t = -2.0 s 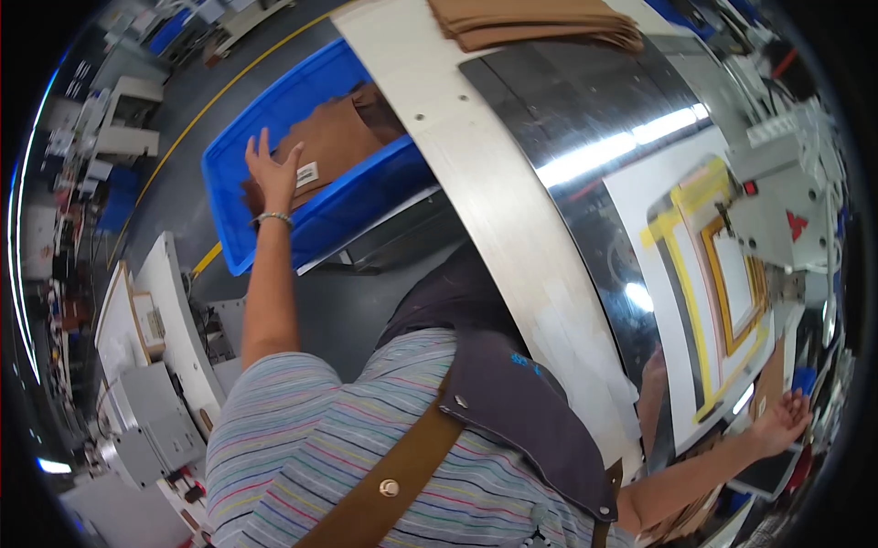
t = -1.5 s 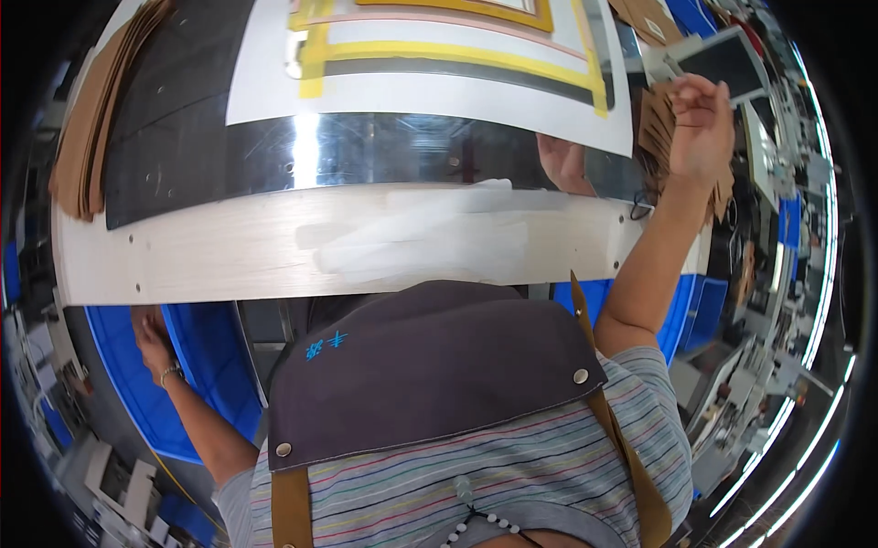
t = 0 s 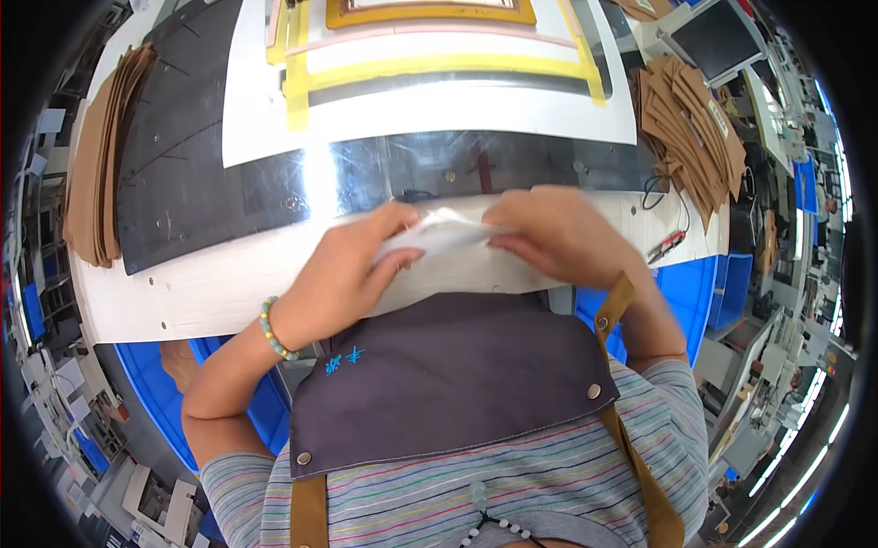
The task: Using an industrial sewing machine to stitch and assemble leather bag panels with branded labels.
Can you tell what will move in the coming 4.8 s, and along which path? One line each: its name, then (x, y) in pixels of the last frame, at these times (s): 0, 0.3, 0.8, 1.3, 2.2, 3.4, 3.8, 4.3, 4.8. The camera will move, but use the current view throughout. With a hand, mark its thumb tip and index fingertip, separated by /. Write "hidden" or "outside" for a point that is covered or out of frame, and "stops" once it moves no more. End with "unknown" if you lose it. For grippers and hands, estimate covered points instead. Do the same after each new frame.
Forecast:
bunch of translucent white strips: (439, 236) (426, 68) (432, 89) (444, 77) (424, 84) stops
single translucent white strip: hidden hidden (485, 82) (514, 48) (423, 70) (427, 1) stops
left hand: (413, 255)/(413, 228) (359, 84)/(381, 62) (410, 114)/(413, 47) (415, 87)/(414, 34) (445, 69)/(436, 77) (358, 67)/(335, 20) (352, 65)/(334, 18) (358, 63)/(336, 22) (328, 54)/(297, 14)
right hand: (497, 246)/(492, 225) (493, 76)/(469, 52) (507, 92)/(490, 66) (559, 35)/(542, 11) (461, 61)/(457, 54) outside (499, 7)/outside outside outside

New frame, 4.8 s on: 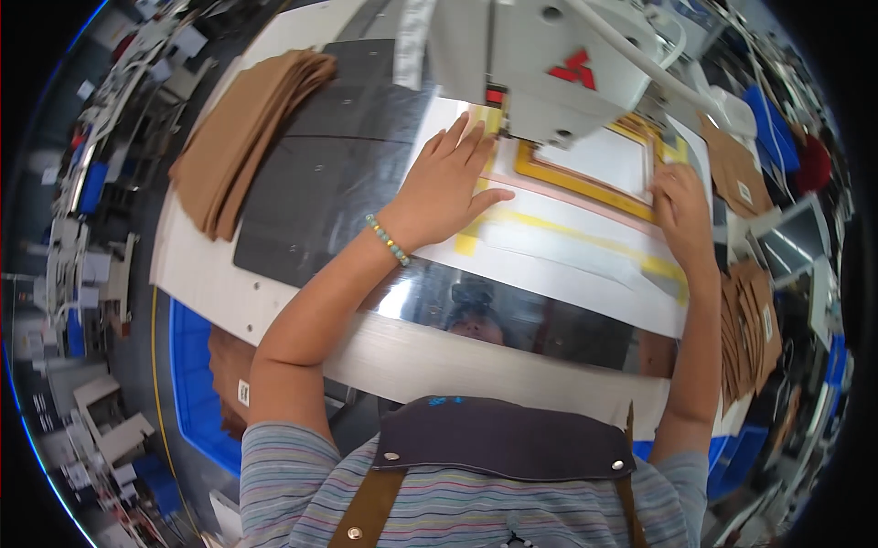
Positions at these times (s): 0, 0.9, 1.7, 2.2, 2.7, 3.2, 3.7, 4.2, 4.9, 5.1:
brown bag panel: (244, 130) (214, 125) (361, 176) (390, 163) (587, 157) (608, 173) stops
left hand: (500, 190)/(485, 134) (232, 117)/(234, 118) (397, 237)/(414, 219) (287, 252)/(293, 232) (450, 175)/(474, 159) (462, 194)/(475, 159) (454, 190)/(462, 156) (460, 194)/(475, 155) (445, 194)/(461, 164) (445, 176)/(456, 144)
right hand: (665, 193)/(658, 189) (678, 199)/(669, 188) (501, 215)/(480, 200) (490, 208)/(481, 203) (662, 243)/(662, 242) (658, 264)/(674, 237) (656, 261)/(671, 234) (657, 259)/(676, 231) (682, 260)/(700, 237) (783, 308)/(791, 301)

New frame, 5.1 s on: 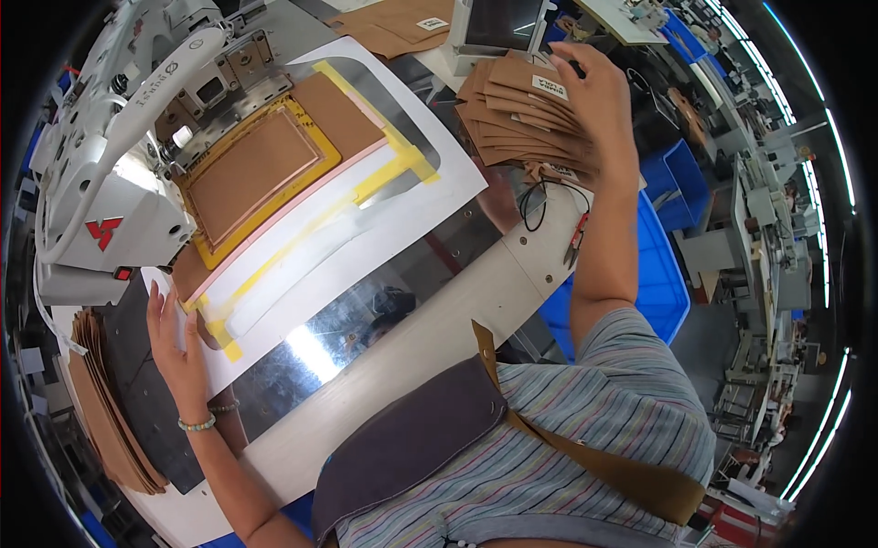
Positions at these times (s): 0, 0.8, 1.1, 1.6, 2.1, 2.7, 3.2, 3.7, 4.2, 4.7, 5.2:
brown pocket piece with brand label: (538, 86) (249, 167) (240, 183) (262, 164) (255, 169) (253, 170) (254, 167) (250, 157) (243, 161) (268, 191) (275, 218)
left hand: (191, 315)/(176, 287) (187, 252)/(184, 242) (204, 242)/(207, 220) (202, 215)/(207, 195) (197, 217)/(198, 197) (175, 246)/(175, 232) (188, 238)/(198, 200) (200, 236)/(197, 194) (180, 244)/(183, 210) (185, 250)/(180, 234) (191, 302)/(187, 280)
right hand: (549, 63)/(553, 49) (257, 147)/(250, 145) (245, 178)/(237, 176) (250, 219)/(228, 232) (241, 220)/(219, 231) (233, 212)/(219, 215) (243, 218)/(220, 231) (247, 210)/(220, 225) (238, 217)/(216, 231) (240, 203)/(218, 211) (244, 228)/(229, 239)

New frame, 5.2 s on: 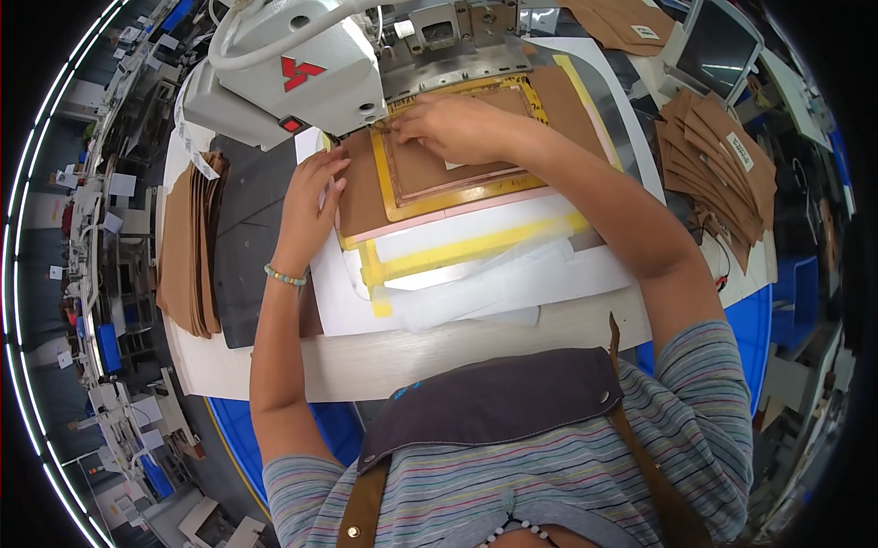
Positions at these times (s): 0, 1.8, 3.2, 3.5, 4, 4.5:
brown pocket piece with brand label: (460, 141) (335, 187) stops
left hand: (341, 181)/(345, 161) (442, 181)/(436, 145) (389, 187)/(384, 155) (348, 199)/(348, 172) unknown
right hand: (425, 138)/(404, 141) (519, 136)/(495, 119) (448, 155)/(431, 141) (558, 153)/(511, 92) (470, 174)/(440, 158) (461, 203)/(434, 182)

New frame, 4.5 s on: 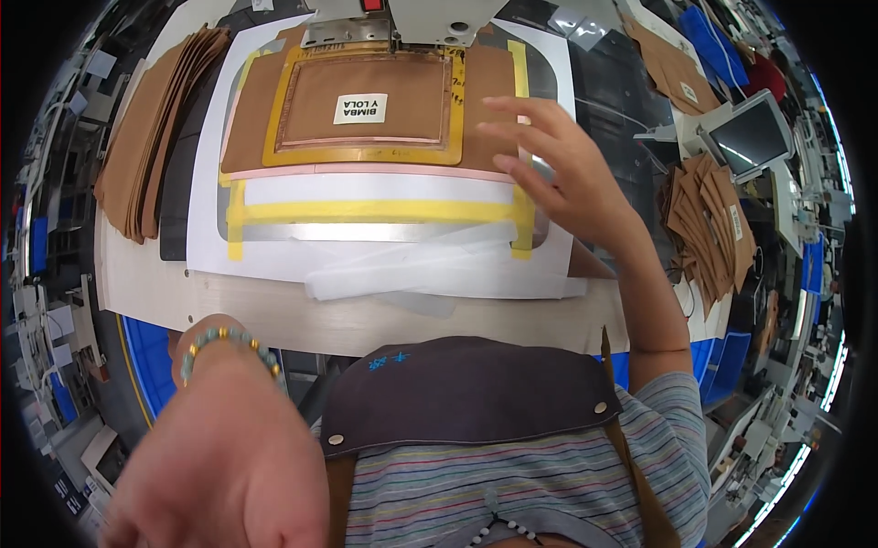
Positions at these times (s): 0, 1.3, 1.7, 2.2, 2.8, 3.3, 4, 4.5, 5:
brown bag panel: (370, 103) (370, 103) (370, 103) (370, 103) (370, 103) (370, 103) (524, 61) (395, 70) (259, 191)
brown pocket piece with brand label: (366, 100) (366, 100) (366, 100) (366, 100) (366, 100) (366, 100) (527, 53) (391, 57) (248, 194)
single translucent white strip: (519, 288) (519, 288) (519, 288) (519, 288) (499, 295) (486, 300) (444, 168) (464, 142) (477, 136)
left hand: outside (401, 145)/(428, 114) (407, 119)/(431, 92) (408, 89)/(423, 70) (263, 67)/(266, 50) (287, 77)/(286, 48) (396, 62)/(373, 38) (270, 107)/(256, 128) (176, 284)/(166, 271)
right hand: (512, 163)/(495, 131) (444, 174)/(438, 140) (456, 150)/(452, 116) (473, 144)/(472, 125) (496, 300)/(476, 272) (515, 301)/(509, 284) (471, 186)/(474, 182) (488, 165)/(481, 155) (504, 150)/(504, 148)

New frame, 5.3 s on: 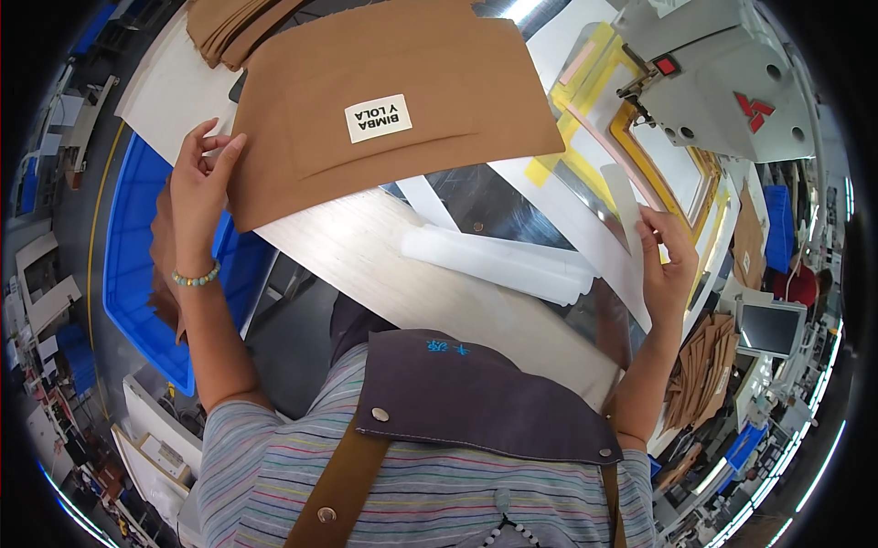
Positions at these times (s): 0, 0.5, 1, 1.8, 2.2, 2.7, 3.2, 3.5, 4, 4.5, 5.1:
brown bag panel: (388, 104) (388, 108) (345, 112) (328, 113) (324, 111) (329, 102) (295, 118) (180, 174) (189, 215) stops
brown pocket piece with brand label: (380, 101) (381, 103) (372, 105) (372, 106) (371, 105) (373, 105) (352, 110) (198, 173) (190, 249) hidden hidden
single translucent white strip: (626, 203) (620, 209) (624, 205) (623, 204) (623, 205) (623, 205) (620, 205) (619, 200) (673, 199) (656, 160) (670, 167)
left hand: (238, 138)/(224, 123) (239, 141)/(233, 122) (235, 133)/(239, 108) (239, 127)/(232, 100) (232, 127)/(225, 99) (232, 130)/(218, 104) (195, 137)/(173, 115) (136, 239)/(120, 228) (132, 196)/(116, 191) (563, 146)/(579, 124) (590, 173)/(600, 126)
right hand: (642, 226)/(640, 218) (628, 217)/(630, 215) (633, 217)/(634, 216) (633, 217)/(634, 217) (634, 216)/(634, 216) (633, 216)/(633, 216) (631, 216)/(631, 214) (636, 215)/(635, 213) (686, 203)/(685, 205) (666, 173)/(665, 169) (665, 169)/(664, 167)

